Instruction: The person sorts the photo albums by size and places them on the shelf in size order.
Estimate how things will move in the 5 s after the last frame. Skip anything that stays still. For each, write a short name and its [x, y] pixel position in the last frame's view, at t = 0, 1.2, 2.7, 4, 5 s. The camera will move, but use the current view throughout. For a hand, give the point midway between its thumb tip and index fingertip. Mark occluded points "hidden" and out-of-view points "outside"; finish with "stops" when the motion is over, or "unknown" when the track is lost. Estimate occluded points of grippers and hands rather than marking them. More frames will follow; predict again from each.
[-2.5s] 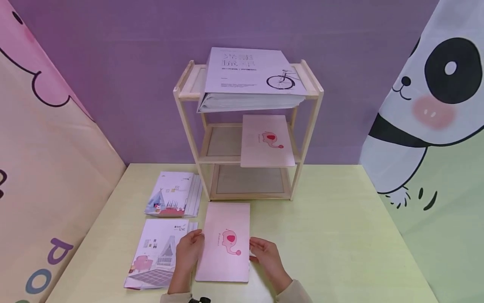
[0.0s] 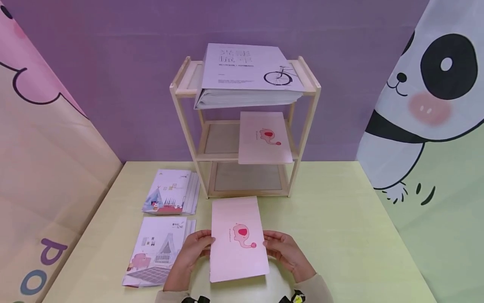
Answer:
pink elephant photo album: [237, 237] [240, 231] [238, 223] [239, 200] [240, 188]
left hand: [209, 234] [207, 227] [202, 218] [204, 196] [205, 188]
right hand: [254, 236] [260, 232] [263, 231] [265, 209] [266, 194]

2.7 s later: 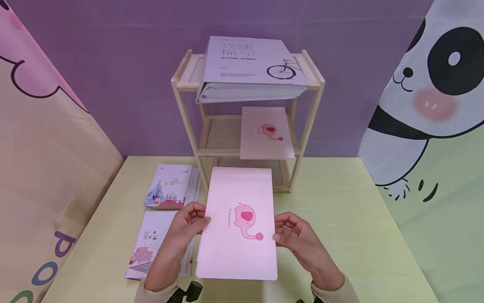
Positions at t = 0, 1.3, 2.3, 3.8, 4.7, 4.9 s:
pink elephant photo album: [240, 219] [241, 195] [242, 184] [241, 164] [239, 152] [239, 150]
left hand: [204, 214] [206, 191] [206, 184] [206, 166] [206, 154] [206, 152]
right hand: [265, 227] [267, 205] [267, 190] [264, 171] [261, 158] [261, 156]

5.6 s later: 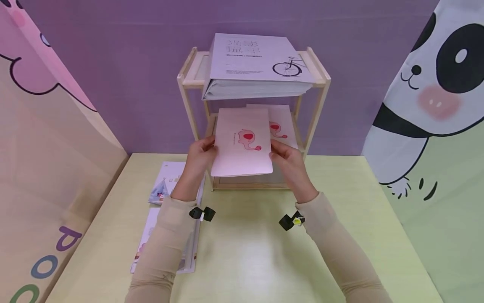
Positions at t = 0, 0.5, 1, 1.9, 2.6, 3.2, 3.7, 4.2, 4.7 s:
pink elephant photo album: [243, 140] [242, 136] [244, 133] [241, 128] [238, 128] stops
left hand: [210, 142] [211, 138] [215, 134] [215, 137] [217, 136] [218, 131] stops
right hand: [263, 146] [262, 142] [262, 139] [258, 134] [253, 133] [251, 133] [249, 133] stops

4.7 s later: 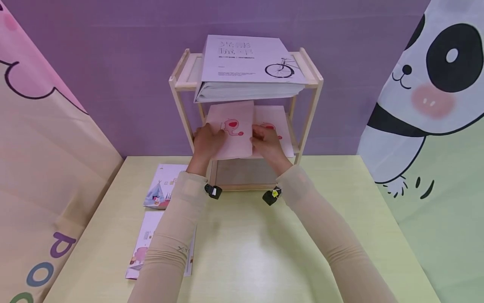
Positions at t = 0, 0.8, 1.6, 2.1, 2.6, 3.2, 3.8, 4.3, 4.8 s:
left hand: [212, 130] [211, 129] [213, 130] [214, 130] [213, 133] [216, 134] [218, 137] [217, 146] [211, 158]
right hand: [240, 132] [238, 133] [239, 135] [239, 136] [240, 136] [239, 139] [244, 145] [251, 157] [250, 178]

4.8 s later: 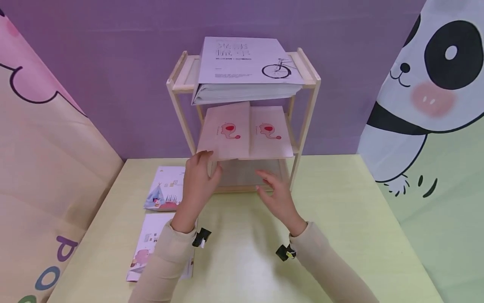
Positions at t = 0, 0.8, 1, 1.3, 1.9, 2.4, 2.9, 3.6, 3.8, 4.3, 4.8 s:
stack of small albums with gray tent cover: [151, 242] [151, 242] [151, 242] [151, 242] [151, 242] [151, 242] [151, 242] [151, 242] [151, 242] [151, 242] [171, 240]
left hand: [210, 159] [203, 182] [199, 191] [195, 198] [184, 207] [177, 212] [166, 219] [151, 226] [148, 228] [141, 232] [144, 232]
right hand: [249, 179] [242, 206] [239, 213] [235, 219] [227, 229] [223, 232] [218, 234] [210, 240] [207, 240] [199, 243] [193, 243]

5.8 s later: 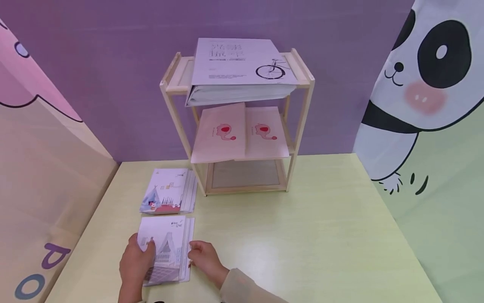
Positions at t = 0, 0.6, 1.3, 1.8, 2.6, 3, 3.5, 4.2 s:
stack of small albums with gray tent cover: [160, 249] [161, 249] [165, 248] [167, 248] [168, 249] [172, 247] [184, 244] [196, 239]
left hand: [140, 236] [141, 234] [144, 233] [146, 234] [147, 234] [150, 232] [160, 231] [171, 227]
right hand: [184, 247] [185, 247] [187, 246] [187, 246] [183, 252] [187, 249] [199, 245] [212, 237]

